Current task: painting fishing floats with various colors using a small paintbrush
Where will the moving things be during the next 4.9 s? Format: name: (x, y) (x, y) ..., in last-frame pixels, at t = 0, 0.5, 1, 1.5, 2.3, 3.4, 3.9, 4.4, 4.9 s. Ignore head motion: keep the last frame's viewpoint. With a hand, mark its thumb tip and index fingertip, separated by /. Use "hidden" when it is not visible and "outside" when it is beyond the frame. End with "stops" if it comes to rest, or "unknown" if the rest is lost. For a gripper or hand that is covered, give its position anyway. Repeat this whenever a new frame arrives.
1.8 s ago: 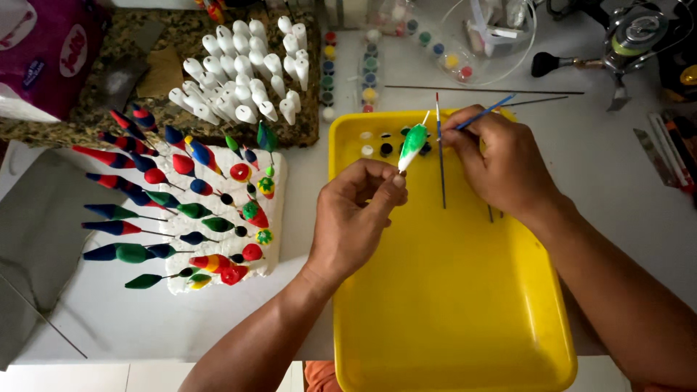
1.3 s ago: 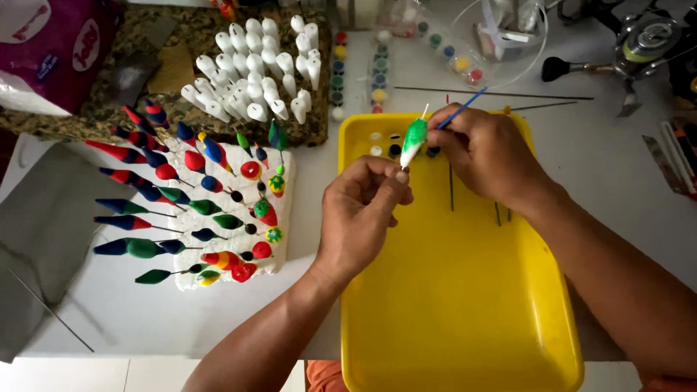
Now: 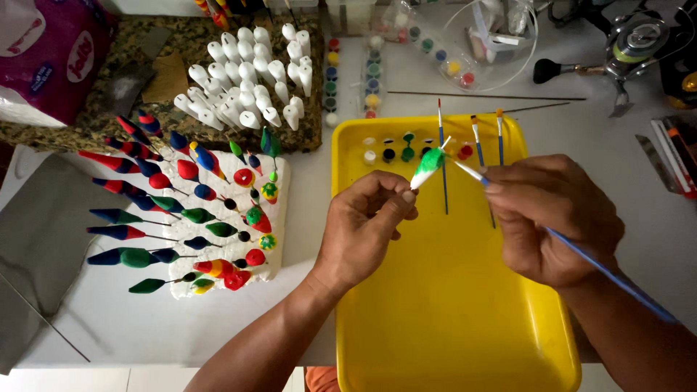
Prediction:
green and white fishing float: (428, 167) (430, 166) (435, 167) (430, 165) (430, 166) (436, 172) (434, 173) (403, 147) (387, 136)
blue-handled small paintbrush: (550, 231) (537, 242) (563, 227) (521, 247) (524, 242) (582, 154) (584, 158) (538, 140) (445, 129)
left hand: (406, 196)/(410, 196) (409, 194)/(411, 197) (415, 196)/(413, 197) (414, 198)/(410, 196) (416, 199)/(408, 195) (419, 201)/(414, 201) (420, 200)/(413, 199) (396, 183)/(391, 183) (382, 173)/(377, 173)
right hand: (498, 200)/(495, 192) (489, 209)/(484, 204) (509, 192)/(514, 189) (478, 220)/(471, 210) (495, 205)/(481, 205) (538, 164)/(526, 155) (541, 170)/(524, 159) (488, 141)/(483, 138) (421, 141)/(419, 141)

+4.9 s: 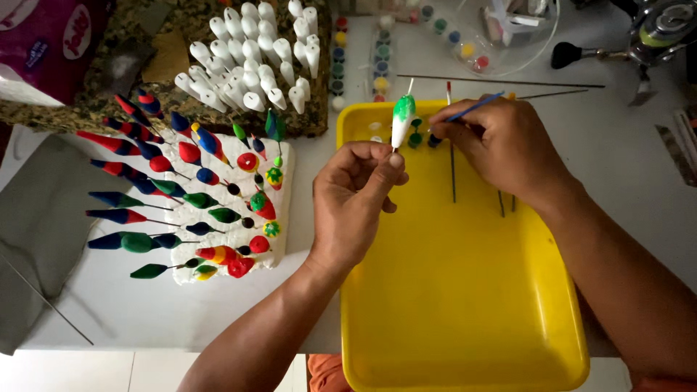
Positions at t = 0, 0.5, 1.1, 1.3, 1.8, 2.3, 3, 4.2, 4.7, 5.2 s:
green and white fishing float: (402, 120) (405, 120) (411, 124) (422, 133) (428, 138) (423, 134) (427, 138) stops
blue-handled small paintbrush: (462, 113) (464, 116) (555, 71) (564, 108) (565, 105) (526, 190) (570, 153) (572, 146) (578, 182) (547, 201)
left hand: (395, 158)/(390, 159) (399, 159)/(395, 161) (398, 162)/(396, 162) (407, 167)/(403, 173) (410, 171)/(406, 175) (408, 171)/(401, 172) (412, 174)/(404, 176) stops
right hand: (436, 126)/(434, 126) (443, 127)/(430, 122) (539, 78)/(532, 73) (519, 118)/(508, 110) (510, 115)/(498, 111) (470, 165)/(464, 164) (498, 141)/(489, 135) (500, 143)/(486, 134) (511, 155)/(502, 149) (495, 169)/(485, 159)

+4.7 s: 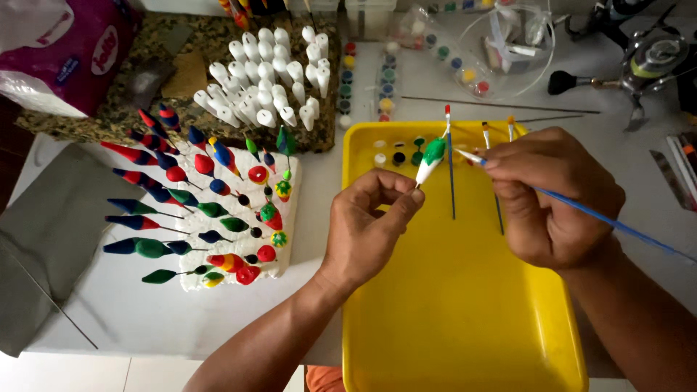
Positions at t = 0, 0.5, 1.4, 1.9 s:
blue-handled small paintbrush: (566, 201) (538, 218) (512, 229) (508, 226)
right hand: (505, 175)/(496, 170) (490, 188)/(480, 178) (470, 206)/(458, 195) (471, 197)/(461, 195)

